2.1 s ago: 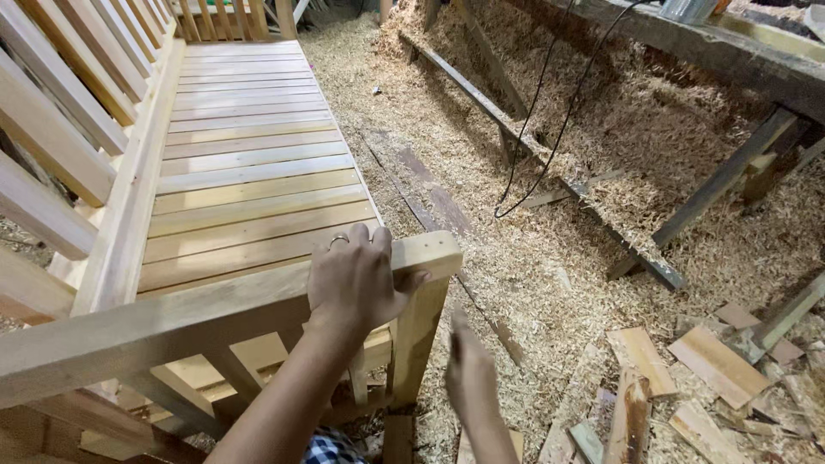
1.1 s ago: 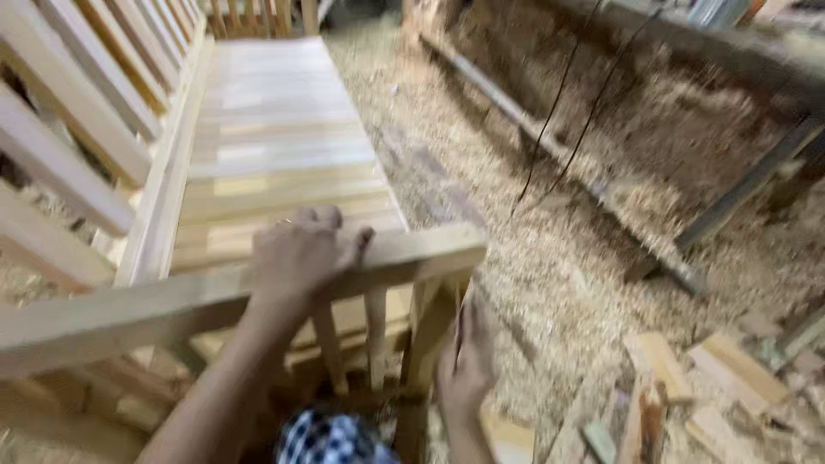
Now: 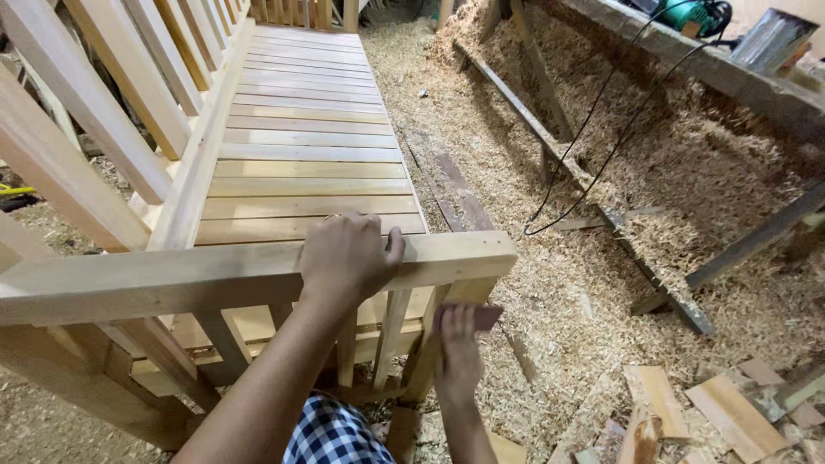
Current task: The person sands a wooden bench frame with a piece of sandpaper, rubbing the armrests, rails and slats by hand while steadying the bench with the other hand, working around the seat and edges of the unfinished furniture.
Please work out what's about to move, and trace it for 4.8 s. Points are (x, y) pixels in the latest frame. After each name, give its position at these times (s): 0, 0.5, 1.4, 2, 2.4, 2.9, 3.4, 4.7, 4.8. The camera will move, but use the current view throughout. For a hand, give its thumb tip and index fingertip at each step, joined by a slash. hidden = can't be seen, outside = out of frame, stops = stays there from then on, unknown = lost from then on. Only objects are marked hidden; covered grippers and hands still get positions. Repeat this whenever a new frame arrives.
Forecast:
dark red sandpaper piece: (469, 317) (477, 303) (493, 274) (464, 250) (240, 243) (361, 259) (375, 309) (166, 121) (198, 142)
left hand: (398, 233)/(365, 247) (395, 234)/(359, 259) (387, 232)/(356, 255) (302, 231)/(290, 220) (172, 233)/(166, 237) (170, 260)/(167, 278) (232, 320)/(210, 330) outside outside/(6, 153)
right hand: (450, 339)/(448, 300) (455, 309)/(450, 293) (477, 301)/(485, 280) (454, 246)/(456, 238) (212, 264)/(176, 223) (289, 290)/(333, 258) (358, 327)/(355, 303) (107, 143)/(181, 111) (157, 179)/(209, 152)

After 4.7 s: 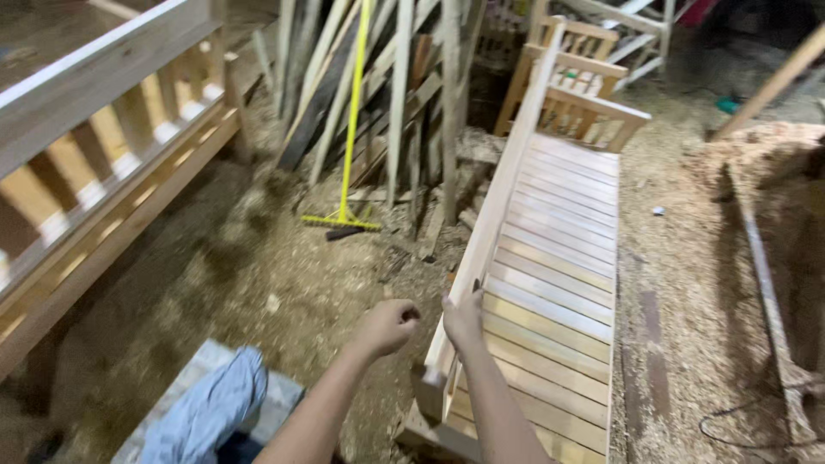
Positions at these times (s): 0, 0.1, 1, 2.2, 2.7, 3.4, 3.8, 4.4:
dark red sandpaper piece: (476, 286) (481, 289) hidden (499, 262) (489, 240) (482, 236) (479, 227) (475, 231)
left hand: (415, 322)/(416, 317) (415, 312)/(416, 309) (497, 239)/(495, 205) (519, 224)/(534, 217) (512, 220)/(521, 224) (510, 207)/(516, 212) stops
right hand: (444, 291)/(484, 280) (454, 308)/(483, 294) (443, 296)/(481, 276) (495, 265)/(495, 263) (487, 226)/(479, 241) (483, 233)/(467, 243) (479, 227)/(479, 237) (477, 225)/(456, 243)

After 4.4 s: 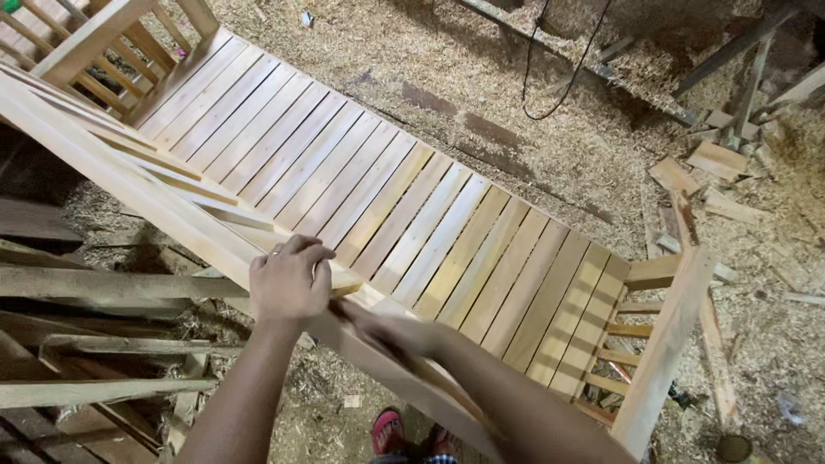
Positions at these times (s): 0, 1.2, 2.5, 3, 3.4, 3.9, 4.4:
dark red sandpaper piece: (348, 313) (348, 304) (373, 322) (344, 301) (534, 431) (428, 361) (332, 298)
left hand: (324, 265)/(328, 256) (329, 270)/(333, 259) (334, 259)/(336, 254) (323, 260)/(327, 259) (322, 259)/(325, 257) (320, 251)/(324, 247) (323, 240)/(320, 232)
right hand: (352, 320)/(352, 338) (335, 303)/(328, 313) (385, 342)/(376, 305) (343, 316)/(340, 287) (537, 449)/(512, 412) (452, 393)/(459, 373) (350, 312)/(358, 313)

